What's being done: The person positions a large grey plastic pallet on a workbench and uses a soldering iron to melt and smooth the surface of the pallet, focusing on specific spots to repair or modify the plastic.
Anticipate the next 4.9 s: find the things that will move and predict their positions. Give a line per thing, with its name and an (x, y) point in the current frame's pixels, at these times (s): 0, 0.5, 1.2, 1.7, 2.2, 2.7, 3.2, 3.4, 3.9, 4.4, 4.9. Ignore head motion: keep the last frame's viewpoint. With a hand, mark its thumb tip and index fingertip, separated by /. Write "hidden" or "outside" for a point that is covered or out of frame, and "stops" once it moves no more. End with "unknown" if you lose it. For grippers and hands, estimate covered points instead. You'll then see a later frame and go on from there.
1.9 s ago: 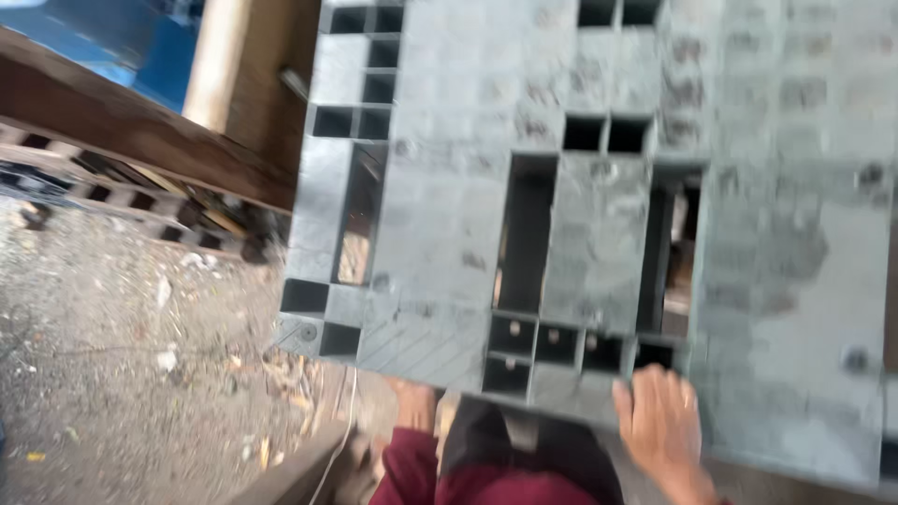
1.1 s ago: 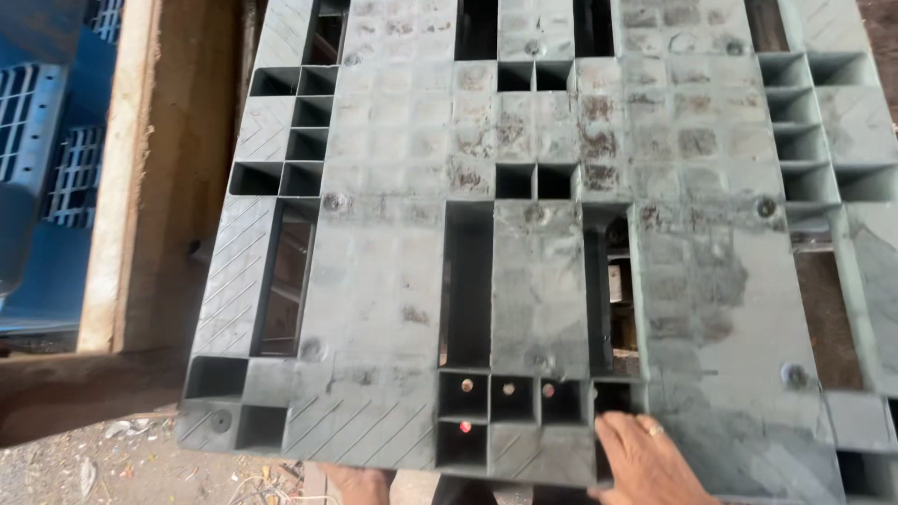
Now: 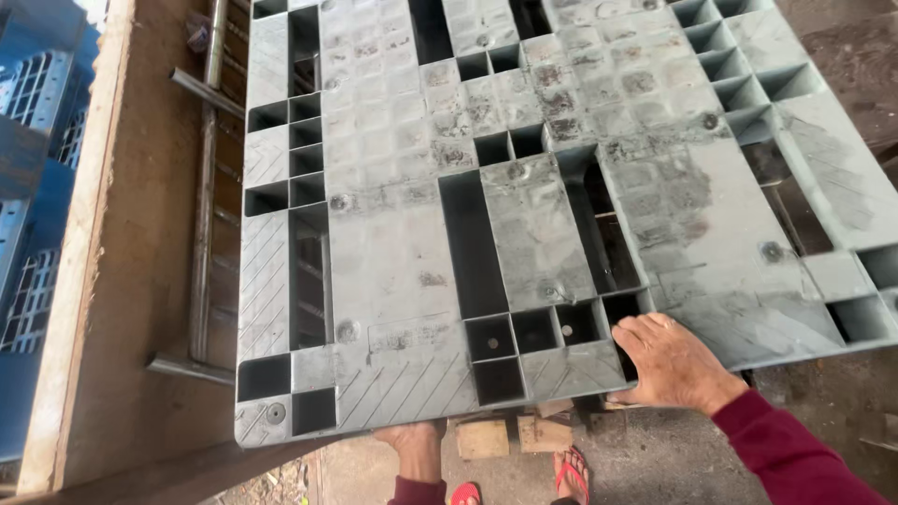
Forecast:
large grey plastic pallet: (505, 154) (506, 221) (445, 266) (508, 232) (547, 232) (547, 232) (547, 232) (547, 232) (547, 232) (547, 232) (582, 156)
left hand: (377, 395)/(389, 367) (603, 413)/(597, 400) (592, 372)/(598, 359) (879, 438)/(870, 402) outside outside (889, 81)/(845, 57) (866, 46)/(814, 36) (830, 6)/(776, 23) outside outside
right hand: (611, 393)/(615, 326) (620, 382)/(624, 312) outside outside outside outside outside outside outside outside outside

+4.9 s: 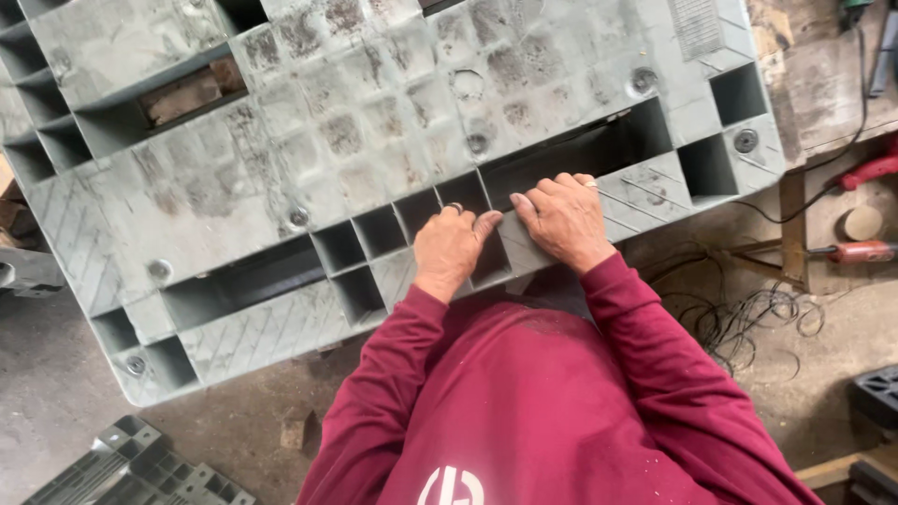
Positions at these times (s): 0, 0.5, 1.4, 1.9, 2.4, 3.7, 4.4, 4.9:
large grey plastic pallet: (379, 140) (389, 125) (436, 142) (411, 137) (420, 133) (394, 151) stops
left hand: (499, 217)/(471, 230) (508, 216)/(485, 237) (413, 206)/(403, 218) (418, 217)/(407, 237) (416, 237)/(418, 242) (459, 171)/(437, 132) (490, 121)/(468, 67) (699, 86)/(713, 44)
right hand: (516, 196)/(535, 207) (537, 217)/(545, 216) (484, 221)/(513, 214) (477, 221)/(509, 213) (487, 228)/(523, 225) (472, 209)/(467, 170) (477, 206)/(473, 165) (708, 78)/(705, 66)

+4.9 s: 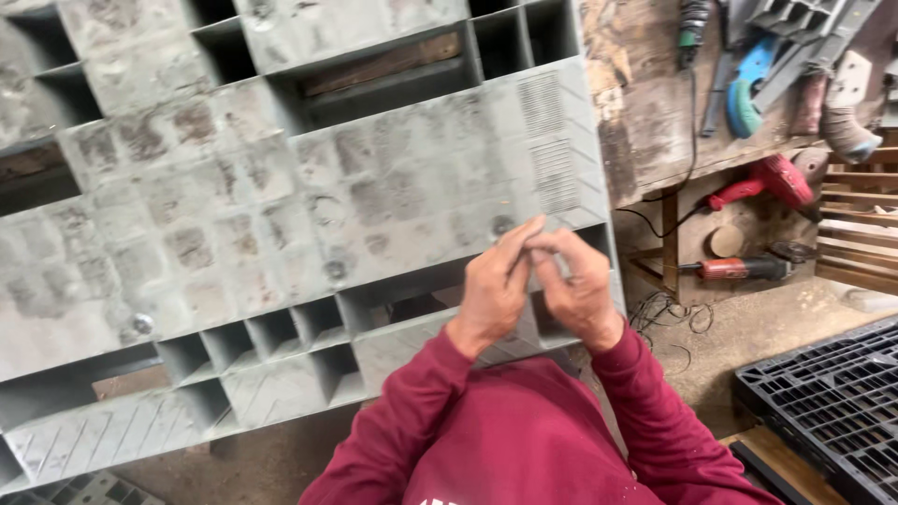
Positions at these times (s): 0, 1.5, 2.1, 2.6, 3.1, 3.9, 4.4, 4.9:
green-handled soldering iron: (693, 25) (750, 29) (433, 248) (371, 232) (352, 263) (324, 285) (318, 286) (309, 286)
left hand: (525, 256)/(538, 223) (646, 72)/(662, 38) (289, 175)/(271, 152) (290, 176)/(266, 151) (290, 173)/(267, 147) (312, 169)/(308, 142) (312, 168)/(305, 140) unknown
right hand: (533, 251)/(529, 241) (690, 125)/(715, 101) (507, 294)/(505, 244) (454, 265)/(445, 223) (424, 308)/(422, 288) (380, 338)/(388, 313) (376, 343)/(384, 319) (365, 343)/(382, 317)

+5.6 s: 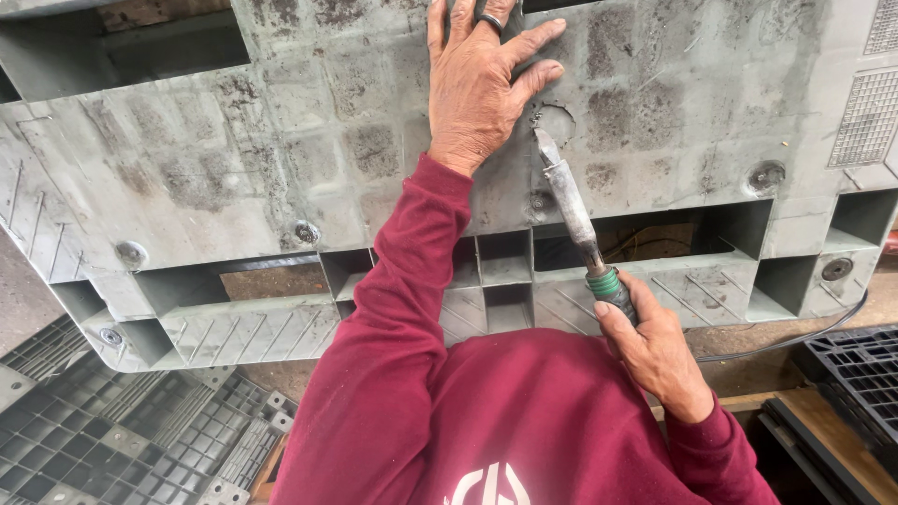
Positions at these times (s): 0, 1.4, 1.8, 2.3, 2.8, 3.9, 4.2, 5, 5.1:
green-handled soldering iron: (586, 241) (597, 246) (611, 237) (632, 212) (648, 223) (660, 196) (668, 203) (678, 151) (677, 149)
left hand: (559, 68)/(558, 22) (560, 69)/(555, 17) (559, 71)/(551, 20) (552, 71)/(546, 20) (531, 163)/(515, 77) (523, 154)/(516, 72) (521, 149)/(513, 73) (514, 139)/(506, 75) (513, 139)/(504, 76)
right hand: (600, 309)/(605, 276) (616, 307)/(618, 274) (634, 294)/(636, 262) (672, 264)/(659, 234) (691, 274)/(678, 241) (712, 246)/(709, 197) (712, 250)/(714, 198) (738, 192)/(744, 133) (741, 189)/(746, 130)

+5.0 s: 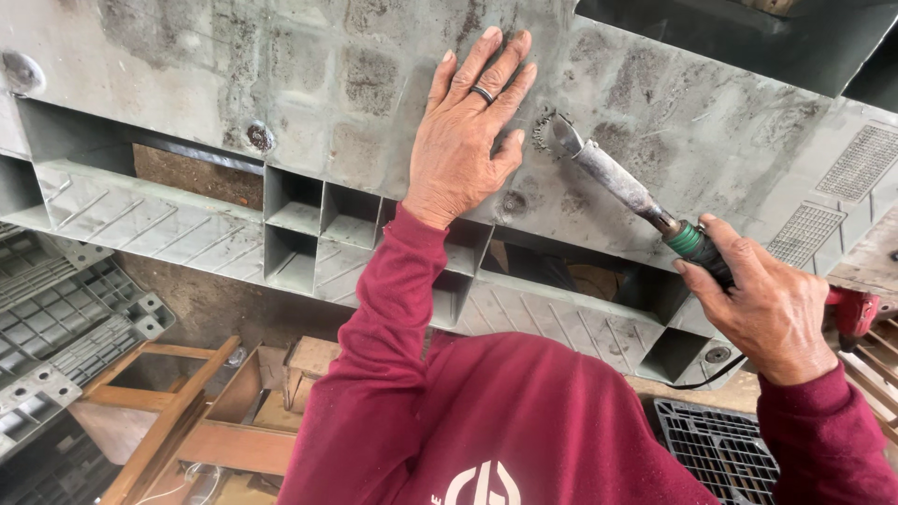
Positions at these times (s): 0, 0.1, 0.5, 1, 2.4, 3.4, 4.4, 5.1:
green-handled soldering iron: (650, 209) (650, 207) (643, 209) (636, 222) (630, 228) (618, 238) (602, 245) (581, 252)
left hand: (515, 134)/(535, 65) (515, 133)/(533, 66) (519, 130)/(537, 66) (519, 129)/(539, 65) (521, 127)/(539, 67) (537, 157)/(564, 92) (529, 194)/(579, 84) (533, 200)/(582, 79)
right hand: (682, 265)/(709, 216) (685, 264)/(711, 214) (673, 265)/(700, 212) (663, 289)/(683, 243) (644, 283)/(679, 240) (635, 295)/(664, 255) (609, 300)/(645, 264) (576, 308)/(612, 275)

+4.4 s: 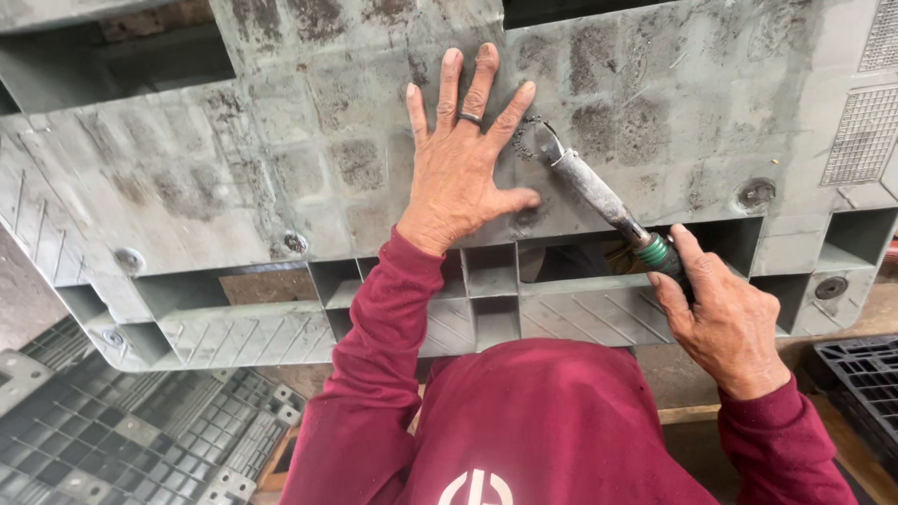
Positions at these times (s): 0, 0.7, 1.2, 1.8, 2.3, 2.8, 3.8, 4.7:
green-handled soldering iron: (624, 223) (606, 238) (615, 233) (616, 231) (607, 242) (609, 239) (602, 237) (610, 241)
right hand: (654, 275)/(677, 227) (623, 294)/(646, 249) (633, 288)/(660, 242) (636, 287)/(658, 237) (624, 298)/(647, 253) (628, 297)/(652, 253) (614, 297)/(642, 253) (624, 299)/(650, 255)

